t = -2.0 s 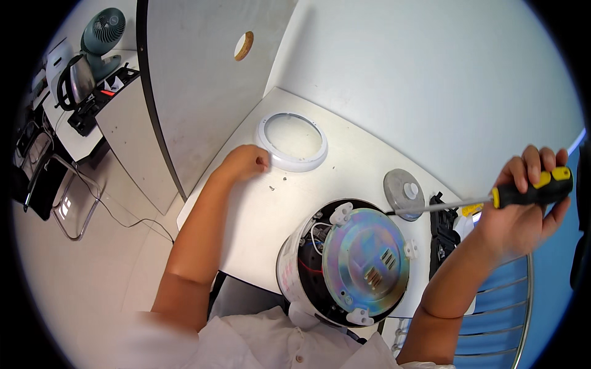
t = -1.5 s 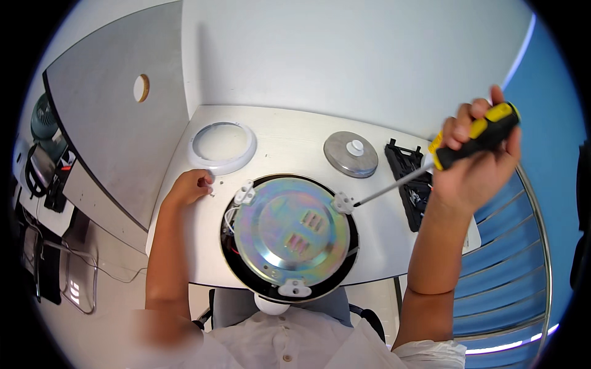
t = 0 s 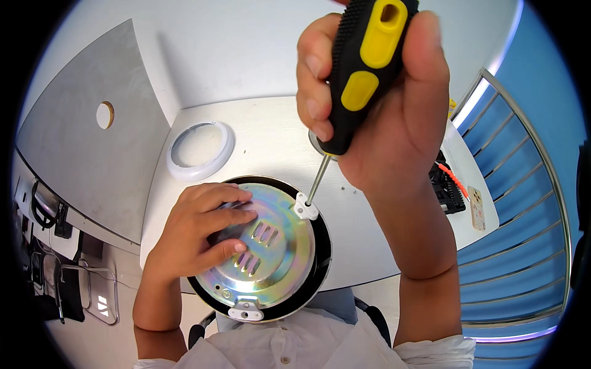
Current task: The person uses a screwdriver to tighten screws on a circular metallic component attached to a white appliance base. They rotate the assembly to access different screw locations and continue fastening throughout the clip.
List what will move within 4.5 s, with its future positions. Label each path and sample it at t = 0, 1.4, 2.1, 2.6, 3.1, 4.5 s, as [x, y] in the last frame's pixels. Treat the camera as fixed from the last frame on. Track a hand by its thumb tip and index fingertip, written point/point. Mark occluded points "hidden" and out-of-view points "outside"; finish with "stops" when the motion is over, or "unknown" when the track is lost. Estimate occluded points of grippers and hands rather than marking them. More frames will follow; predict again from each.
black and yellow screwdriver: [354, 106] [358, 105] [347, 101] [341, 99] [318, 105] [329, 95]
left hand: [246, 251]/[246, 218] [251, 245]/[253, 219] [252, 239]/[256, 214] [251, 242]/[253, 215] stops
right hand: [445, 56]/[328, 7] [429, 18]/outside [415, 31]/[344, 15] [384, 30]/[323, 12] [375, 27]/[306, 35] [390, 22]/[324, 14]

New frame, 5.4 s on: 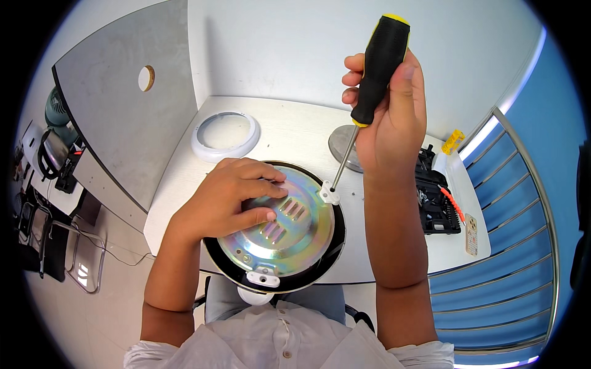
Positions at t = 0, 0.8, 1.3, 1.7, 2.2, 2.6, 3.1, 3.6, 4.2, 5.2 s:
right hand: [410, 56]/[384, 41] [408, 55]/[381, 54] [433, 64]/[386, 48] [418, 54]/[378, 43] [424, 56]/[383, 47] [410, 44]/[365, 45] [399, 42]/[362, 44] [397, 47]/[363, 37] [421, 54]/[372, 54] [401, 52]/[373, 44]

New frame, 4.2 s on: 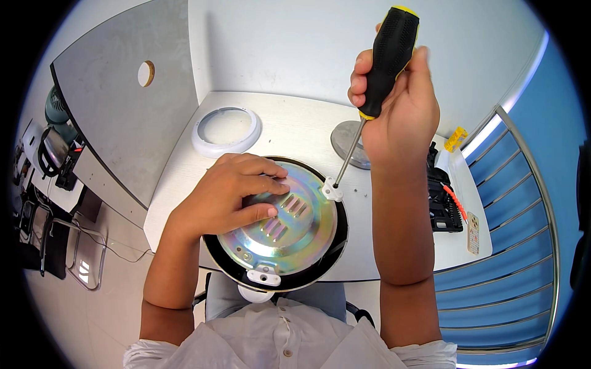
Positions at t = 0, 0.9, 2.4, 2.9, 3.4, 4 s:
black and yellow screwdriver: [376, 94] [372, 95] [379, 98] [380, 95] [383, 92] [387, 88]
right hand: [426, 49]/[376, 48] [405, 46]/[377, 38] [423, 50]/[382, 46] [435, 52]/[384, 39] [426, 51]/[385, 45] [428, 44]/[389, 44]

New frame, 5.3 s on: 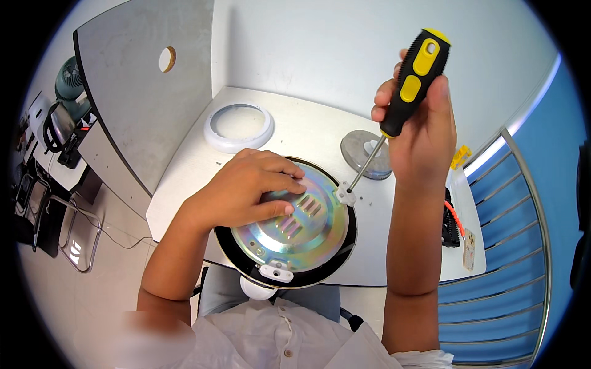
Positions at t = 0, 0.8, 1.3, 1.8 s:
left hand: [289, 213]/[298, 192] [288, 210]/[295, 191] [331, 192]/[344, 181] [333, 187]/[343, 179]
right hand: [453, 77]/[408, 61] [456, 83]/[423, 59] [457, 80]/[422, 59] [443, 72]/[404, 57]

